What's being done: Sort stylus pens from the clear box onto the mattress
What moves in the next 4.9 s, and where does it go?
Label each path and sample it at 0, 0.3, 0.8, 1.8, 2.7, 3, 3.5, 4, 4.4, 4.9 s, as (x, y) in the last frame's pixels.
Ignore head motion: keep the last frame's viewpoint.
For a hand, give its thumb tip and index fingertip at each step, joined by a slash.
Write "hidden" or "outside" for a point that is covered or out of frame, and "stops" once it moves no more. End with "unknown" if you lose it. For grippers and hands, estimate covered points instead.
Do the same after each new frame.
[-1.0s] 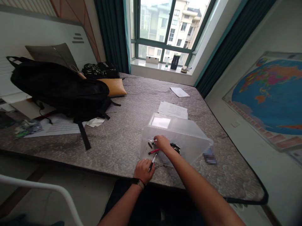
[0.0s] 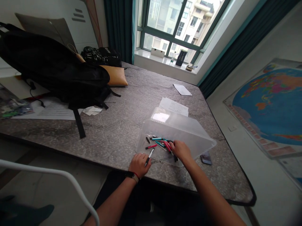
right hand: (170, 143)/(173, 147) (169, 146)/(172, 148) (168, 148)/(171, 150) (169, 158)/(170, 158) (166, 144)/(166, 145) (156, 141)/(156, 140) (157, 142)/(156, 140) (159, 142)/(158, 141) (164, 140)/(162, 139) (158, 141)/(157, 140)

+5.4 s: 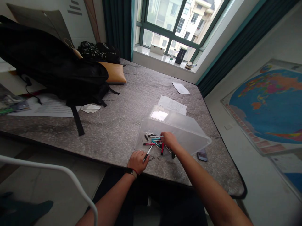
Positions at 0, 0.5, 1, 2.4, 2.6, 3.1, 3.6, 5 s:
right hand: (161, 137)/(161, 137) (170, 137)/(169, 137) (168, 142)/(169, 143) (162, 150)/(161, 144) (166, 159)/(164, 155) (166, 157)/(168, 152) (166, 156)/(164, 155) (161, 142)/(160, 143)

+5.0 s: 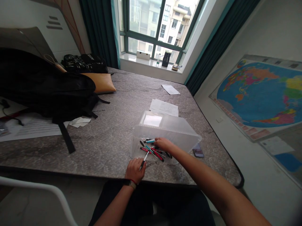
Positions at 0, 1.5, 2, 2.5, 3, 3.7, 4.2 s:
white pen with black ends: (144, 160) (150, 162) stops
left hand: (145, 163)/(145, 162) (148, 160)/(152, 168) stops
right hand: (157, 146)/(156, 147) (164, 167)/(164, 164) (164, 169)/(164, 165) (164, 169)/(162, 166) (161, 170)/(160, 166) (160, 168)/(159, 169) (160, 167)/(159, 169)

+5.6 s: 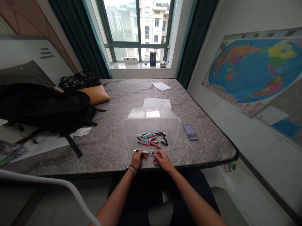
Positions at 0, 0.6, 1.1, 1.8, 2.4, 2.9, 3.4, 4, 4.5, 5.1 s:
white pen with black ends: (144, 152) (144, 154) (144, 155) (131, 164) (117, 153) (116, 153) stops
left hand: (142, 150)/(147, 156) (143, 150)/(146, 158) (143, 150)/(145, 158) (132, 157)/(129, 167) (121, 148)/(117, 152) (119, 152)/(116, 154) (128, 159)/(127, 160) (148, 149)/(150, 145) (153, 146)/(154, 139) (146, 139)/(148, 135)
right hand: (154, 154)/(155, 156) (153, 157)/(152, 161) (150, 163)/(152, 162) (157, 148)/(156, 155) (155, 149)/(156, 155) (155, 149)/(156, 154) (155, 151)/(156, 155) (158, 156)/(157, 156) stops

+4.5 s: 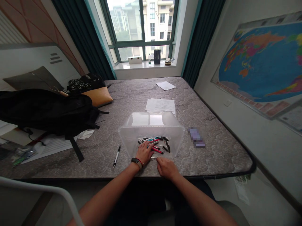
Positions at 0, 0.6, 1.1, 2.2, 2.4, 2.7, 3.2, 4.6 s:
red pen with dark tip: hidden hidden hidden (145, 154) (145, 153) (147, 154) (145, 156) (138, 161)
left hand: (153, 152)/(155, 145) (146, 145)/(149, 140) (151, 144)/(151, 146) (147, 155)/(147, 152) (148, 154)/(148, 150) (149, 157)/(151, 153) (147, 158)/(149, 152) (138, 163)/(138, 162)

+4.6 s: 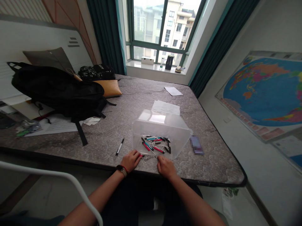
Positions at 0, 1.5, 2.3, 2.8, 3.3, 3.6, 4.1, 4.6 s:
right hand: (159, 162)/(158, 161) (168, 140)/(167, 139) (153, 137)/(153, 136) (149, 137)/(149, 137) (150, 144)/(150, 145) (151, 161)/(151, 159) (155, 160)/(154, 157) (143, 158)/(141, 156)

